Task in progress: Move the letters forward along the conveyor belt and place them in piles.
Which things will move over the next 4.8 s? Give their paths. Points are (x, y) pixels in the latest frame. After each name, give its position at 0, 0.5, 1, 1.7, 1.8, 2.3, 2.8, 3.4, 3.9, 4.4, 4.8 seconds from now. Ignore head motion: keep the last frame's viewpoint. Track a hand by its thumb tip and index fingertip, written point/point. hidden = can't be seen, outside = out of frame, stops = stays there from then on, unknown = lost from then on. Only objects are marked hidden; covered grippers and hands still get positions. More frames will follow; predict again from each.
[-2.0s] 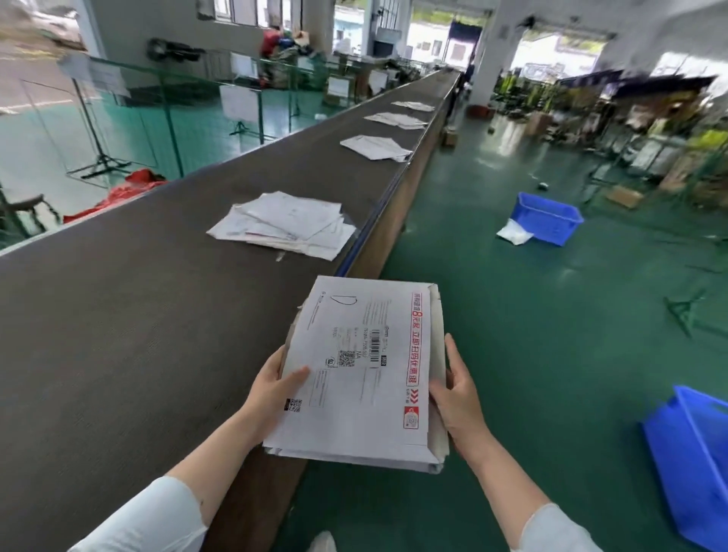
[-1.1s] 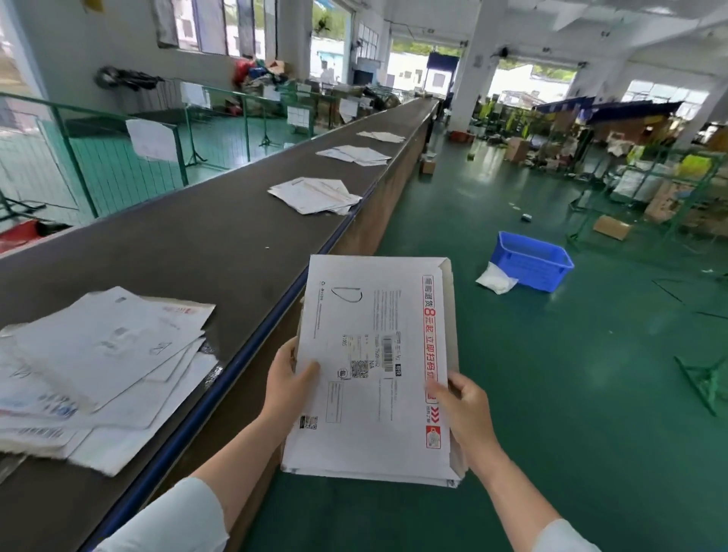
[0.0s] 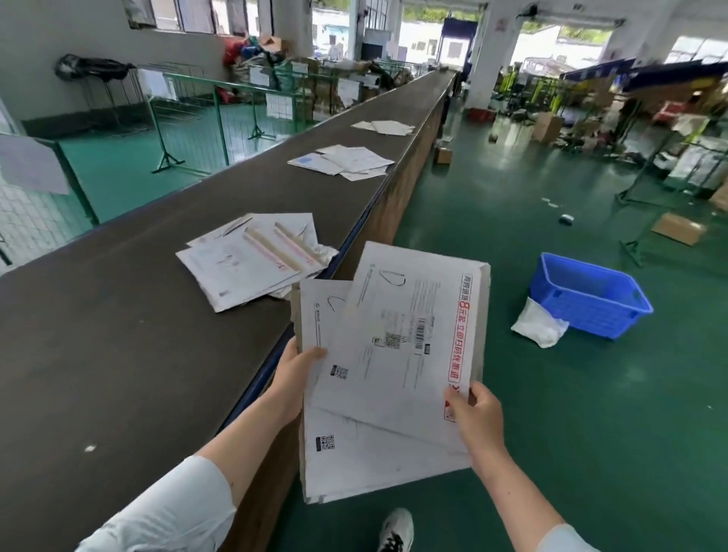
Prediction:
stack of white envelopes: (370, 438) (413, 269) (429, 203) (438, 158) (438, 153) (423, 135) (408, 126) (383, 115) (377, 121) (374, 125) (377, 139)
white envelope marked D: (407, 341) (444, 217) (452, 167) (455, 136) (454, 131) (436, 116) (416, 110) (401, 107) (398, 108) hidden hidden
white envelope marked C with worn label: hidden hidden hidden hidden hidden hidden hidden (382, 115) (376, 120) (373, 124) (362, 128)
left hand: (324, 353)/(317, 337) (384, 236)/(392, 237) (409, 184)/(410, 187) (430, 149)/(428, 146) (430, 145)/(429, 141) (417, 131)/(416, 130) (401, 123)/(398, 122) (385, 120)/(380, 120) (384, 124)/(379, 125) (382, 131)/(376, 133) (383, 142)/(379, 143)
right hand: (448, 389)/(445, 381) (466, 249)/(463, 247) (466, 190)/(465, 187) (463, 157)/(462, 152) (461, 152)/(460, 148) (443, 132)/(442, 129) (423, 122)/(422, 119) (400, 118)/(400, 116) (386, 125)/(382, 126) (379, 128)/(378, 126) (370, 131)/(370, 133)

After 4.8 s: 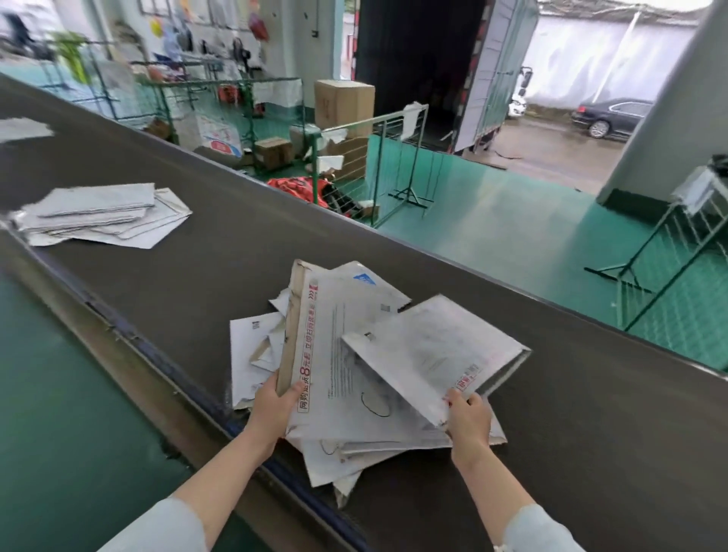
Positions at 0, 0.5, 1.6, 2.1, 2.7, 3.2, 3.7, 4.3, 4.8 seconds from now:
stack of white envelopes: (336, 370) (230, 325) (237, 356) (263, 338) (289, 318) (272, 348) (87, 377) outside outside
white envelope marked C with worn label: (438, 355) (393, 361) (413, 358) hidden hidden hidden hidden hidden hidden
white envelope marked C with circled note: (338, 364) (238, 325) (337, 317) (403, 348) (403, 348) (403, 348) (403, 348) hidden hidden
left hand: (304, 382)/(302, 368) (196, 369)/(191, 355) (226, 379)/(217, 368) (220, 381)/(212, 369) (241, 373)/(233, 363) (206, 435)/(206, 428) (6, 502)/(6, 492) outside outside
right hand: (452, 391)/(447, 393) (356, 385)/(375, 363) (368, 362)/(368, 355) (339, 390)/(340, 383) (361, 370)/(351, 357) (347, 389)/(339, 377) (195, 393)/(188, 389) outside outside

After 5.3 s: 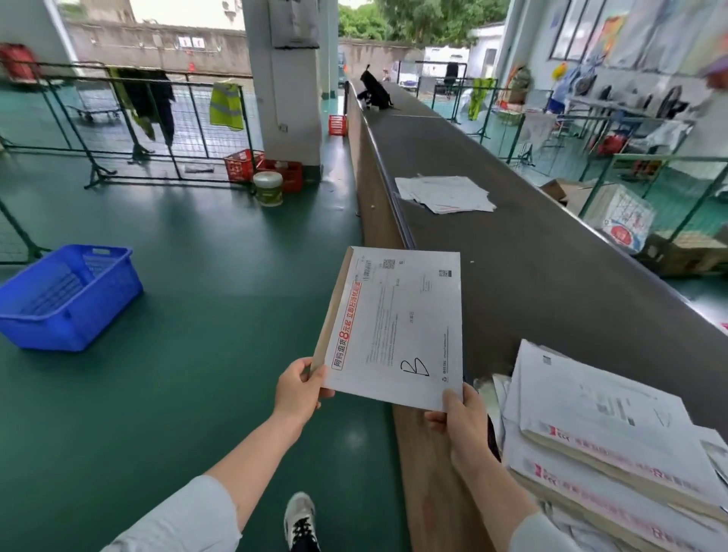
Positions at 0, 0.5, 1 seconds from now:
stack of white envelopes: (392, 326) (390, 220) (410, 177)
left hand: (322, 367)/(324, 362) (345, 239)/(346, 235) (376, 182)/(377, 180)
right hand: (448, 392)/(442, 382) (418, 262)/(415, 256) (428, 207)/(427, 204)

